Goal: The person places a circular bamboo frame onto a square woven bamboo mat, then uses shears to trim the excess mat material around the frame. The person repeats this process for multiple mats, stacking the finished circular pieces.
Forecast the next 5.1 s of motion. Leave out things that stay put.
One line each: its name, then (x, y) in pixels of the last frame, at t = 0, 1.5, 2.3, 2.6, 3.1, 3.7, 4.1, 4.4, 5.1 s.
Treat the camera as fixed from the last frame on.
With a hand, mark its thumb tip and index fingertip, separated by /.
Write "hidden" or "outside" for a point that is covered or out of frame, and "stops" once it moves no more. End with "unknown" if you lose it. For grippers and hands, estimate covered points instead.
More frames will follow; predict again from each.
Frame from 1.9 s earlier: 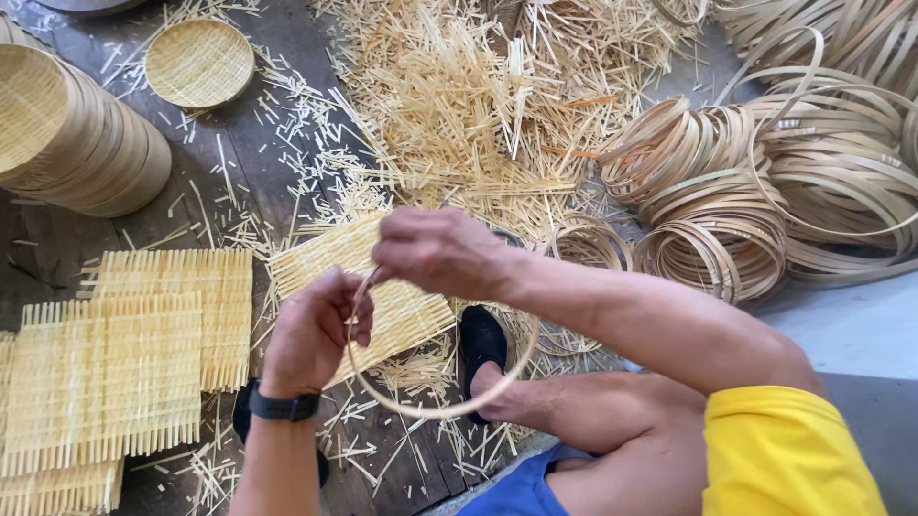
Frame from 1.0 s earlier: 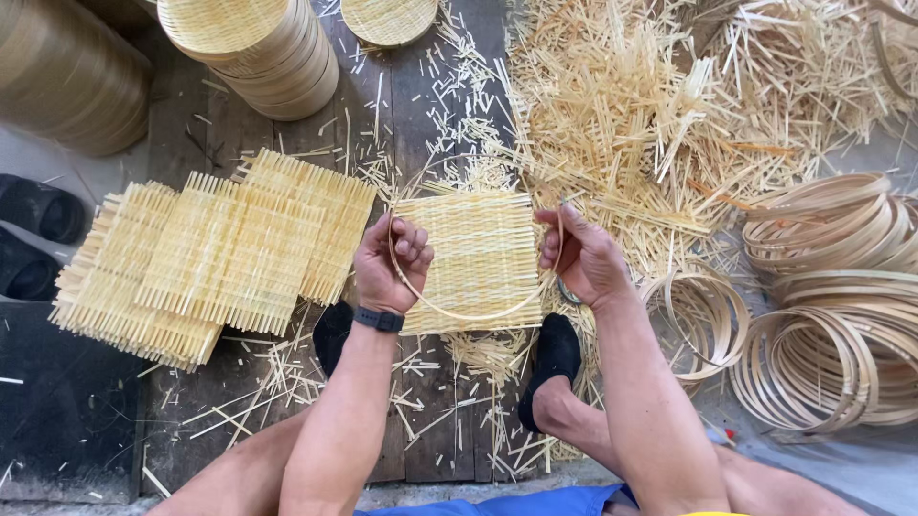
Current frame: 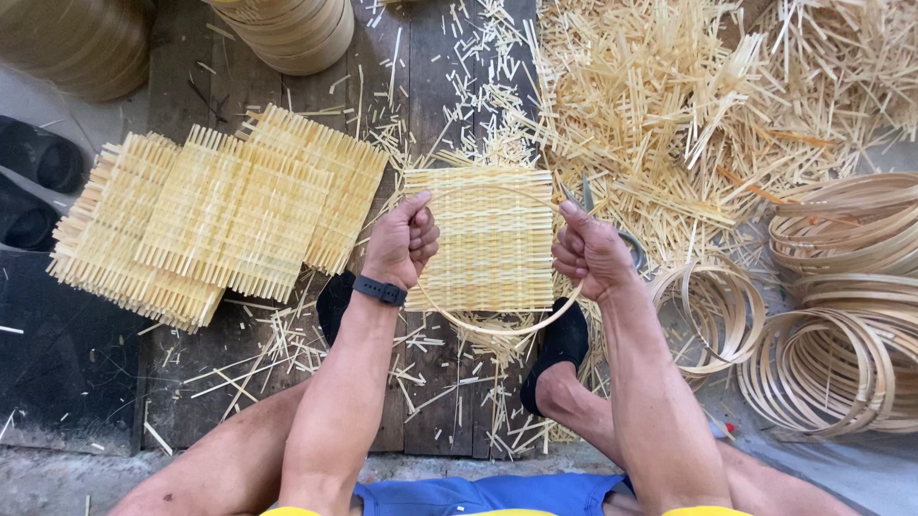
thin bamboo ring: (495, 259) (480, 249) (485, 256) (488, 257) (487, 253) (482, 269) (475, 260) (527, 235) (474, 288)
woven bamboo mat: (478, 239) (478, 239) (482, 241) (485, 233) (485, 226) (480, 237) (481, 248) (555, 220) (502, 270)
round wooden mold with handle: hidden hidden hidden hidden hidden hidden hidden (519, 247) (475, 288)
grey metal shears: (610, 232) (610, 232) (610, 232) (610, 232) (610, 232) (610, 232) (610, 232) (610, 232) (593, 260)
left hand: (423, 191)/(416, 220) (423, 249)/(415, 247) (456, 217)/(445, 198) (471, 204)/(473, 198) (469, 199)/(467, 199) (467, 206)/(458, 222) (477, 200)/(465, 207) (514, 249)/(505, 229) (499, 317)/(468, 253)
right hand: (567, 206)/(580, 237) (535, 245)/(542, 236) (470, 339)/(454, 259) (470, 304)/(454, 261) (474, 312)/(455, 263) (498, 205)/(494, 215) (626, 216)/(632, 216) (654, 291)/(656, 290) (596, 303)/(612, 277)

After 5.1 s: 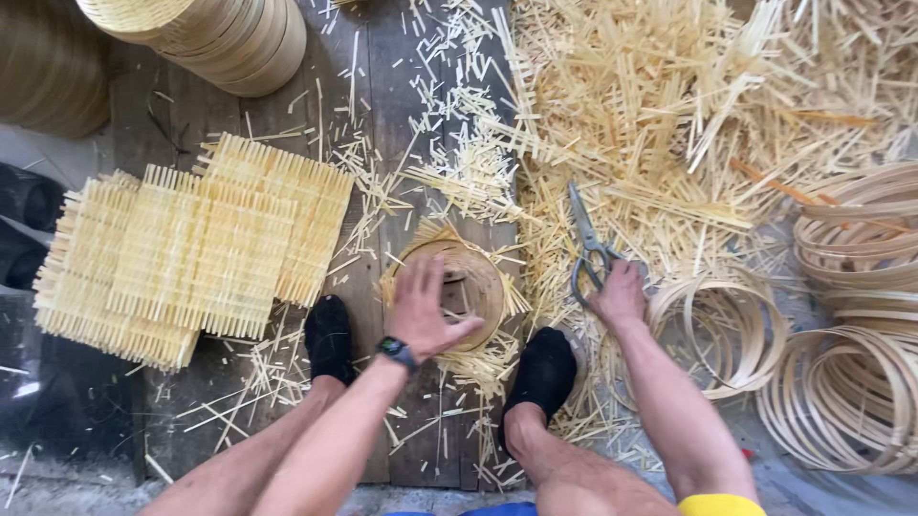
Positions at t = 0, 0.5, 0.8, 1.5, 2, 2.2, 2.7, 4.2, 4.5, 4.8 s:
thin bamboo ring: (448, 294) (455, 274) (455, 282) (468, 283) (470, 283) (475, 285) (479, 284) (470, 285) (468, 289) (456, 286)
woven bamboo mat: (448, 294) (455, 274) (455, 282) (468, 283) (470, 283) (475, 285) (479, 284) (470, 285) (468, 289) (456, 286)
round wooden mold with handle: (449, 294) (457, 274) (457, 282) (471, 283) (473, 283) (477, 285) (480, 284) (470, 285) (468, 289) (458, 286)
grey metal shears: (592, 249) (584, 286) (569, 284) (542, 276) (558, 267) (549, 264) (549, 259) (538, 257) (544, 260) (547, 260)
left hand: (476, 322)/(438, 258) (487, 315)/(464, 248) (485, 314)/(469, 245) (491, 302)/(459, 243) (483, 312)/(491, 249) (480, 315)/(502, 255) (505, 308)/(452, 247) (491, 321)/(495, 256) (478, 332)/(503, 272) (506, 298)/(463, 246)
right hand: (598, 294)/(617, 265) (567, 306)/(590, 317) (537, 302)/(541, 315) (552, 298)/(579, 285) (581, 270)/(594, 271) (570, 279)/(592, 264) (569, 276)/(590, 264) (562, 278)/(587, 266) (557, 275)/(584, 260) (564, 274)/(585, 260)

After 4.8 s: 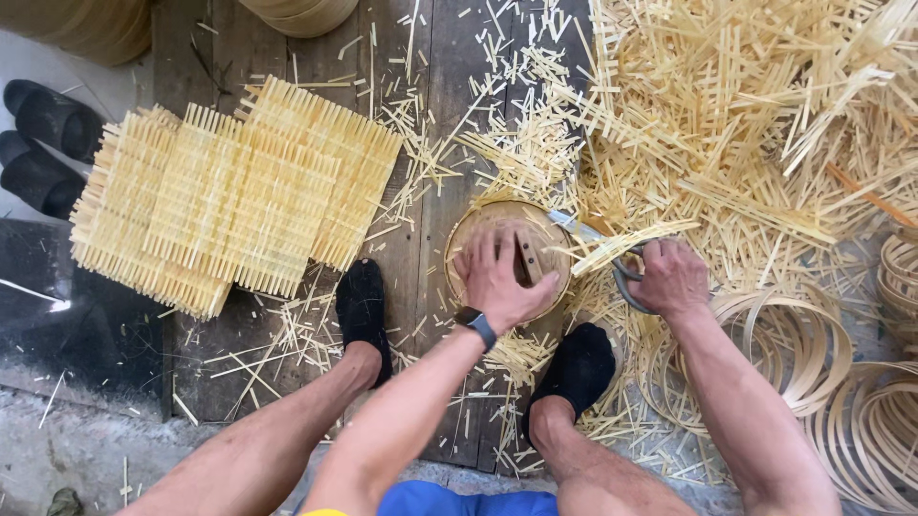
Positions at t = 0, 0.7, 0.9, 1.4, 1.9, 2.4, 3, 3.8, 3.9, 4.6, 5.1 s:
thin bamboo ring: (509, 261) (514, 266) (516, 271) (517, 274) (513, 277) (526, 286) (539, 281) (537, 264) (535, 259) (541, 259) (472, 205)
woven bamboo mat: (509, 261) (514, 266) (516, 271) (517, 274) (513, 277) (526, 286) (539, 281) (537, 264) (535, 259) (541, 259) (472, 205)
round wooden mold with handle: (511, 261) (509, 267) (513, 272) (516, 277) (512, 281) (520, 293) (529, 289) (533, 265) (532, 259) (553, 272) (601, 278)
grey metal shears: (608, 245) (604, 250) (588, 245) (588, 246) (587, 246) (681, 230) stops
left hand: (561, 281)/(523, 220) (527, 308)/(544, 251) (522, 315)/(548, 261) (530, 312)/(532, 237) (507, 325)/(544, 257) (510, 250)/(500, 234) (497, 241)/(486, 231) (494, 295)/(497, 296) (494, 293)/(498, 296) (516, 251)/(518, 231) (413, 211)/(430, 210)
right hand: (622, 261)/(648, 249) (624, 255)/(637, 249) (620, 263)/(642, 253) (627, 256)/(639, 249) (618, 261)/(635, 257) (592, 266)/(606, 248) (583, 274)/(591, 268) (577, 302)/(573, 306) (575, 299)/(570, 304) (523, 317)/(586, 256) (611, 328)/(645, 260)

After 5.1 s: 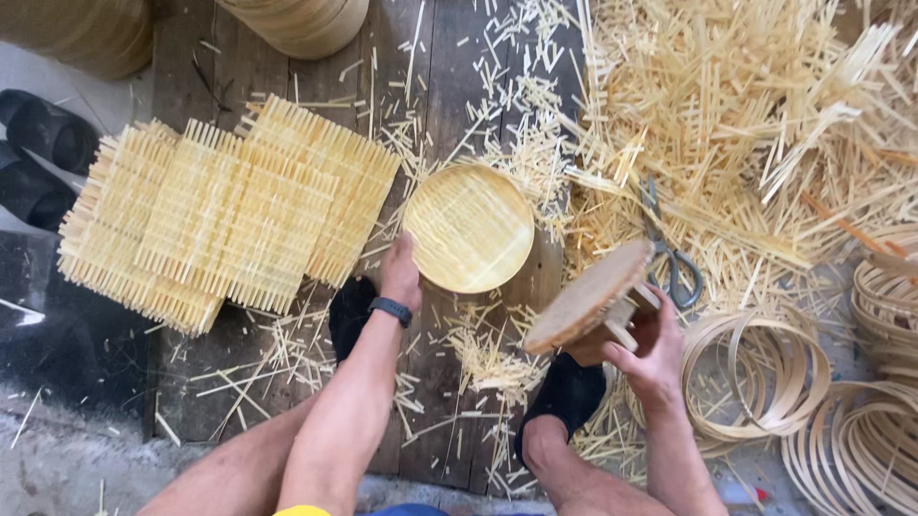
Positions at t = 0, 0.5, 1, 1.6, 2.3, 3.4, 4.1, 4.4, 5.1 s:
thin bamboo ring: (468, 228) outside outside stops
woven bamboo mat: (468, 228) outside outside stops
round wooden mold with handle: (594, 301) (645, 326) (545, 284) (505, 265) hidden hidden hidden hidden hidden
woven bamboo mat: (235, 218) (235, 218) (235, 218) (225, 210) (507, 269) (491, 254) (504, 265) stops
thin bamboo ring: hidden hidden hidden hidden hidden (773, 379) (713, 313) (616, 487) (514, 235)
left hand: (408, 233)/(424, 231) (437, 17)/(443, 29) (496, 253)/(497, 249) (300, 254)/(236, 218) (469, 343)/(506, 326) (425, 249)/(397, 230) (684, 387)/(706, 348) (530, 341)/(580, 361) (364, 225)/(411, 236)
right hand: (606, 351)/(636, 284) (657, 366)/(695, 315) (616, 295)/(584, 266) (573, 315)/(557, 317) (591, 285)/(581, 280) (718, 354)/(762, 349) (740, 381)/(789, 367) (597, 406)/(611, 384) (738, 275)/(661, 271)

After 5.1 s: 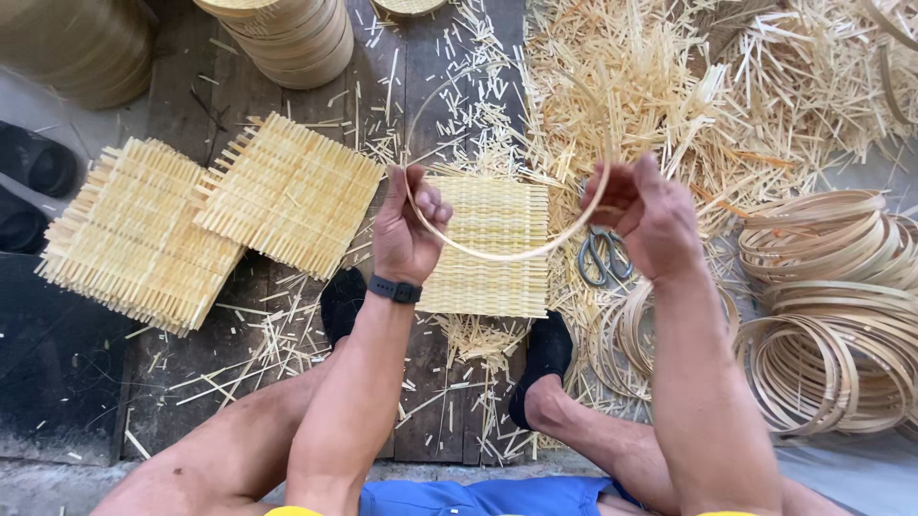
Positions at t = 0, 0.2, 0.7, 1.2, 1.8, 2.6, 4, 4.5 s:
thin bamboo ring: (508, 158) (516, 240) (484, 223) (475, 250) (479, 250) (480, 256) (485, 261) (484, 264)
left hand: (398, 165)/(430, 176) (425, 179)/(445, 194) (408, 174)/(416, 197) (421, 250)/(415, 232) (425, 246)/(415, 242) (426, 253)/(418, 249) (489, 200)/(478, 212) (484, 201)/(472, 213)
right hand: (644, 153)/(602, 171) (613, 181)/(593, 213) (568, 210)/(552, 221) (532, 250)/(537, 245) (536, 253)/(543, 245) (528, 258)/(543, 245) (514, 204)/(509, 221) (525, 184)/(517, 209)

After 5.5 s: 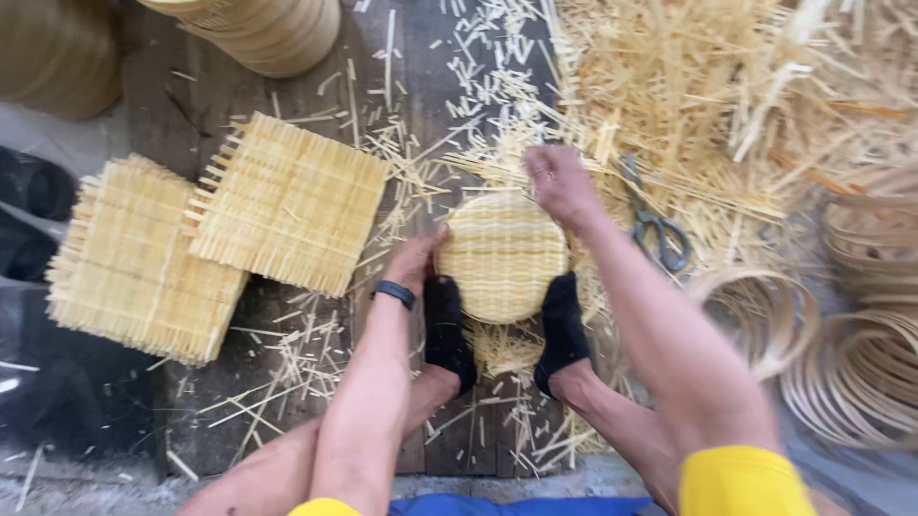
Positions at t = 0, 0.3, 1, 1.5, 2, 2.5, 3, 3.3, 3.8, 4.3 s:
round wooden mold with handle: hidden (551, 195) (526, 257) (527, 233) stops
grey metal shears: (650, 219) (650, 219) (636, 238) (607, 246) stops
woven bamboo mat: (501, 258) (567, 184) (525, 257) (527, 233) stops
thin bamboo ring: (501, 258) (564, 188) (526, 257) (527, 233) stops
brown straw broom: hidden hidden hidden hidden outside outside outside outside (898, 143) (898, 143)
clump of bamboo trimmings: hidden hidden hidden (791, 57) (776, 13) (748, 5) outside outside (716, 12) outside
left hand: (447, 234)/(446, 235) (537, 232)/(525, 191) (543, 281)/(509, 222) (548, 260)/(525, 217) (544, 258)/(523, 221) (544, 253)/(523, 217) (542, 255)/(521, 218) (540, 254)/(517, 219) (517, 270)/(497, 233) (517, 275)/(495, 242)
right hand: (523, 159)/(529, 154) (765, 250)/(775, 249) (641, 280)/(651, 270) (729, 186)/(723, 191) (756, 84)/(787, 69) (766, 83)/(767, 88) (893, 43)/(865, 47) (840, 148)/outside (595, 165)/(588, 135) (666, 49)/(692, 28)

